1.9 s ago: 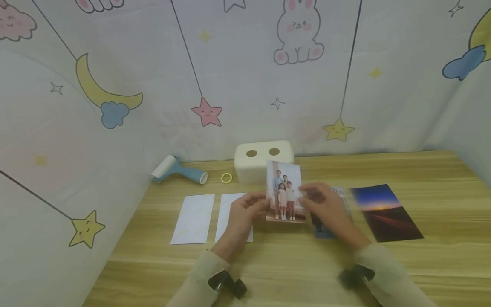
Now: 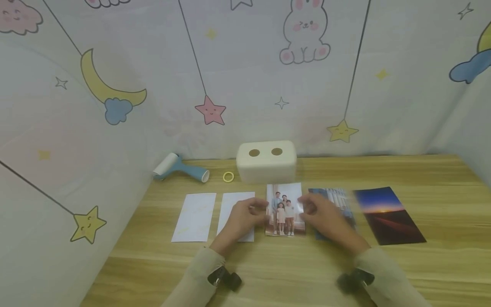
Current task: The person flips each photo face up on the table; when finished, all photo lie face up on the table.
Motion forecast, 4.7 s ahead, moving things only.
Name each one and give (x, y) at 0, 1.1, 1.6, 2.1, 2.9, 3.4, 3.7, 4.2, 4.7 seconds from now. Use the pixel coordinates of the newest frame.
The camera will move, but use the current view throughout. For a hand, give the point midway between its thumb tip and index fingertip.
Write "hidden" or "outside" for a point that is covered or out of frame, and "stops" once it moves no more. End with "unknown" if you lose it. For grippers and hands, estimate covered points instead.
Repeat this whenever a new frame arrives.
left hand: (264, 210) (264, 213) (261, 206) (241, 206) (226, 216) (226, 221) (227, 224) (230, 228) (230, 227)
right hand: (294, 207) (295, 210) (295, 205) (276, 199) (253, 203) (245, 209) stops

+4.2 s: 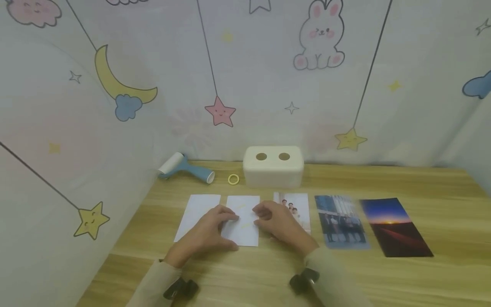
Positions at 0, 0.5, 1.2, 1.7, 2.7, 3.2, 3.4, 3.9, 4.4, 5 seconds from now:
pink sky silhouette photo: (242, 220) (242, 220) (242, 216) (240, 216) (238, 215) (236, 211) (237, 211) (239, 210) stops
left hand: (234, 231) (234, 230) (232, 227) (233, 229) (233, 218) (233, 214) (234, 213) (235, 208) (231, 204) (230, 203)
right hand: (250, 215) (250, 215) (251, 217) (248, 210) (242, 210) (238, 210) stops

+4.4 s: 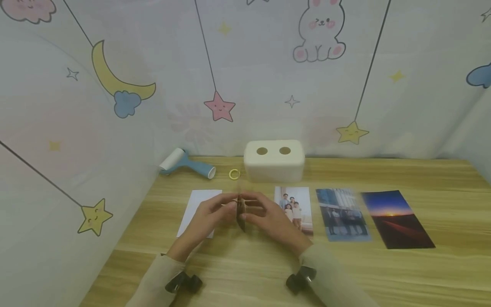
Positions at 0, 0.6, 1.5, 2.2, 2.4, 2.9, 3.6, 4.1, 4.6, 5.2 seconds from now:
left hand: (233, 199) (232, 199) (225, 201) (221, 200) (221, 199) (222, 197) (222, 200) (224, 206) (226, 210) (226, 211)
right hand: (237, 204) (238, 204) (244, 202) (248, 199) (249, 198) (250, 198) (251, 201) (253, 204) stops

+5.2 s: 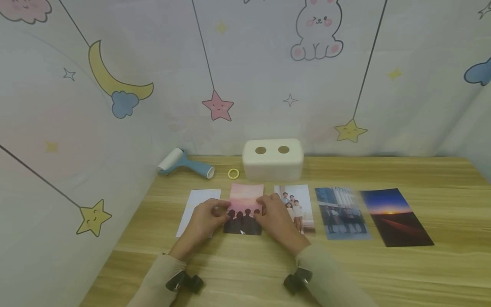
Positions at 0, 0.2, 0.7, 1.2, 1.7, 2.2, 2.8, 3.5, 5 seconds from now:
left hand: (225, 211) (225, 211) (225, 211) (226, 211) (227, 210) (219, 201) (204, 199) (193, 212) (196, 223)
right hand: (252, 207) (252, 207) (253, 208) (253, 207) (253, 205) (246, 201) (230, 201) (217, 203) (213, 215)

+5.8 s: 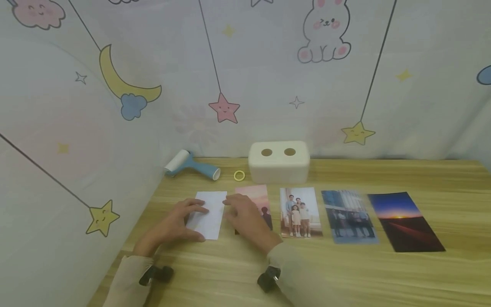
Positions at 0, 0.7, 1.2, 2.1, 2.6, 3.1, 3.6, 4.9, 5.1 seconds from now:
left hand: (203, 224) (203, 224) (203, 225) (206, 223) (209, 223) (210, 222) (209, 221) (207, 217) (206, 214)
right hand: (224, 208) (233, 217) (219, 219) (216, 222) (218, 219) (218, 218) (218, 216) (214, 216) (213, 215)

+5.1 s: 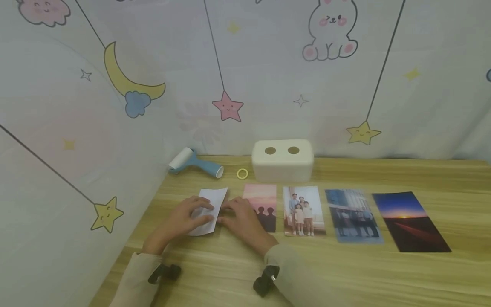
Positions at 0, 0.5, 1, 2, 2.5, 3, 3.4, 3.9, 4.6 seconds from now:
red autumn scene photo: (209, 211) (208, 209) (211, 208) (212, 204) (210, 200) (211, 196) (213, 196) (211, 202) (209, 206)
left hand: (209, 212) (210, 207) (209, 202) (207, 201) (201, 199) (194, 197) (192, 194) (191, 199) (194, 203)
right hand: (216, 213) (215, 208) (212, 206) (210, 207) (211, 206) (216, 201) (222, 197) (221, 201) (220, 209)

